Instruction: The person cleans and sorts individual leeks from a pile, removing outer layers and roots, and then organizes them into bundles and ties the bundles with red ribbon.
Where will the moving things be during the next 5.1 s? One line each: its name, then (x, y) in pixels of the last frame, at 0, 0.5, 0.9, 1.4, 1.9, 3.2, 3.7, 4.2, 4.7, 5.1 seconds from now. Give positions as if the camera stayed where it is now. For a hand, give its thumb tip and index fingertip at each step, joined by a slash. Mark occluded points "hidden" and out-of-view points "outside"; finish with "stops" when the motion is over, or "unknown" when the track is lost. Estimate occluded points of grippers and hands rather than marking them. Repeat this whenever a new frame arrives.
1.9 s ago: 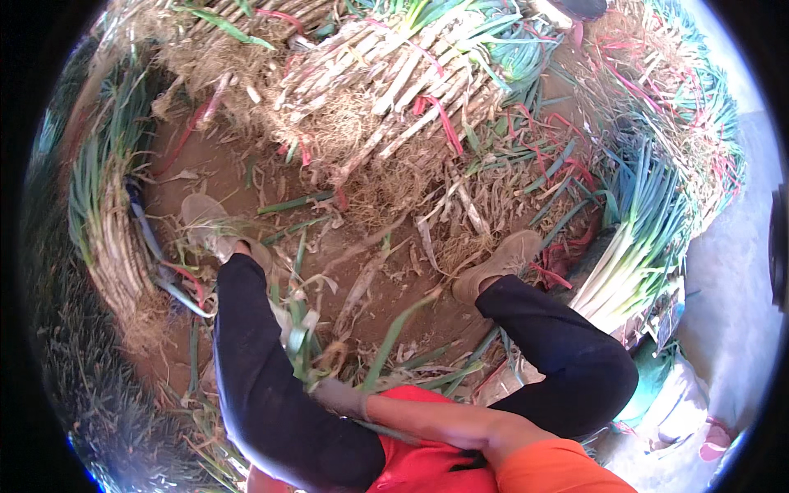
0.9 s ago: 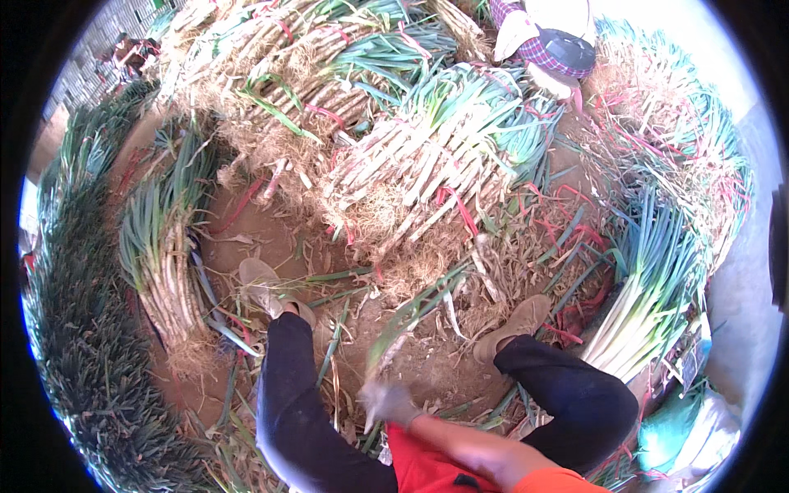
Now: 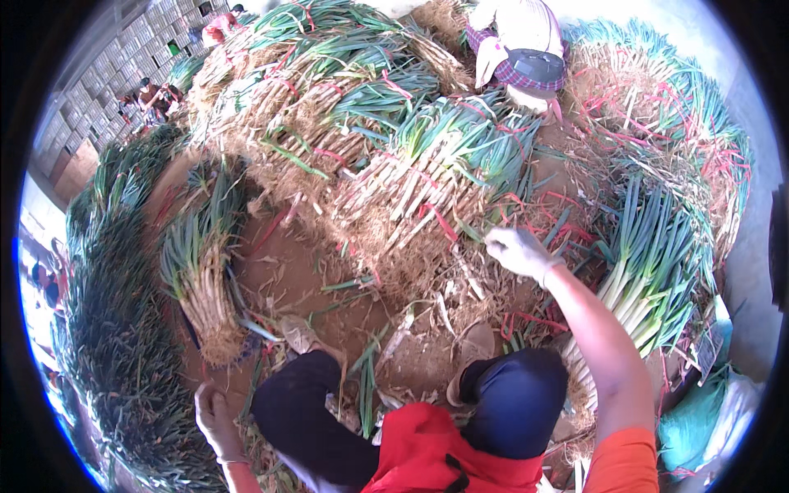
large leek bundle tied with red ribbon: (413, 164) (413, 164) (413, 164) (413, 164) (413, 164) (413, 164) (415, 183) (414, 177) (420, 184) (428, 181)
narrow bundle of unpeeled leeks: (450, 207) (450, 207) (450, 207) (450, 207) (450, 207) (450, 207) (450, 207) (461, 210) (495, 220) (499, 231)
red ribbon: (438, 218) (438, 218) (438, 218) (438, 218) (438, 218) (438, 218) (438, 218) (435, 225) (485, 240) (488, 253)
left hand: (216, 395)/(216, 387) (393, 280)/(398, 263) (400, 231)/(404, 213) (396, 234)/(401, 217) (406, 242)/(403, 220) (400, 196)/(396, 178) (420, 218)/(428, 206) (408, 213)/(413, 200) (411, 222)/(413, 203) (432, 233)/(435, 222)
right hand: (493, 248)/(488, 250) (461, 252)/(461, 244) (439, 213)/(441, 203) (428, 214)/(429, 206) (418, 198)/(418, 182) (469, 221)/(471, 209) (447, 241)/(454, 221) (445, 237)/(447, 244) (507, 255)/(503, 257) (512, 267)/(511, 274)

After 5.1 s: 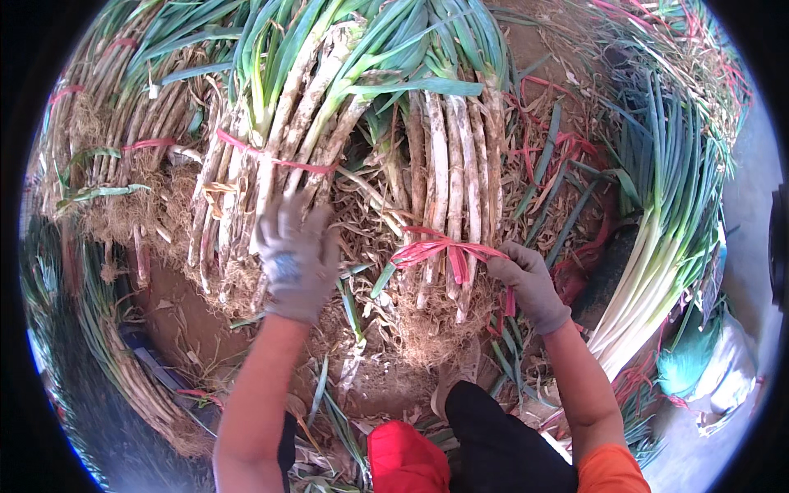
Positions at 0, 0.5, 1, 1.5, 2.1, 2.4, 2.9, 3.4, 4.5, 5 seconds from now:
narrow bundle of unpeeled leeks: (454, 173) (444, 176) (444, 176) (444, 176) (444, 176) (444, 176) (444, 176) (444, 176) (435, 161) (437, 165)
red ribbon: (446, 246) (427, 245) (415, 300) (484, 457) (468, 388) (590, 421) hidden hidden hidden hidden
left hand: (328, 228)/(328, 208) (446, 265)/(423, 258) (413, 346)/(420, 355) outside (340, 431)/(352, 421) (366, 404)/(369, 398) (352, 401)/(350, 396) (386, 353)/(377, 336) (413, 224)/(373, 200) (427, 294)/(408, 265)
right hand: (493, 263)/(492, 271) (467, 231)/(462, 239) (495, 243)/(490, 230) (457, 296)/(447, 277) (498, 413)/(496, 406) (615, 436)/(609, 440) (614, 444)/(616, 444) (569, 351)/(566, 336) (483, 180)/(478, 178) (472, 218)/(501, 181)

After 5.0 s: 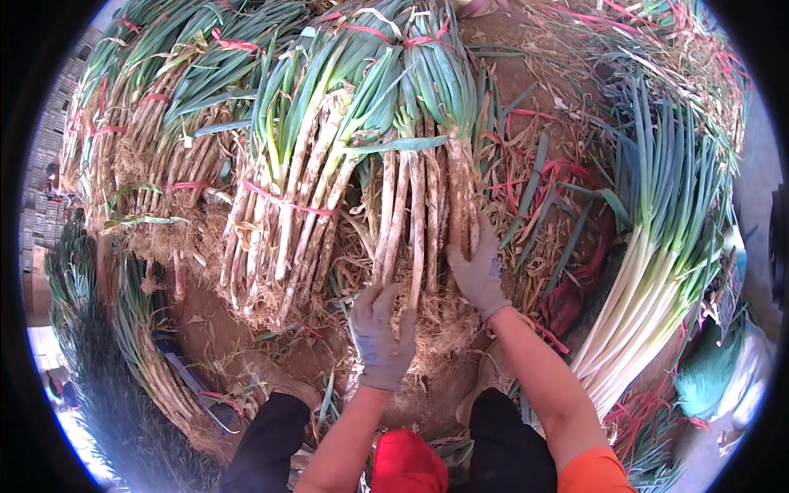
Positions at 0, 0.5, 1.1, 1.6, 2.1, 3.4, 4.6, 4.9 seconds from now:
handful of unpeeled leeks: hidden hidden hidden (460, 229) (428, 223) (436, 232) (369, 369) (362, 369)
left hand: (410, 312)/(392, 287) (373, 329)/(370, 325) (444, 325)/(429, 306) (398, 287)/(378, 269) (425, 325)/(403, 307) (431, 342)/(424, 323) (354, 479)/(323, 446) (385, 478)/(341, 438)
right hand: (458, 248)/(484, 213) (454, 256)/(474, 228) (458, 283)/(458, 278) (470, 295)/(462, 290) (436, 292)/(430, 275) (429, 294)/(417, 291) (356, 379)/(347, 355) (389, 355)/(370, 336)

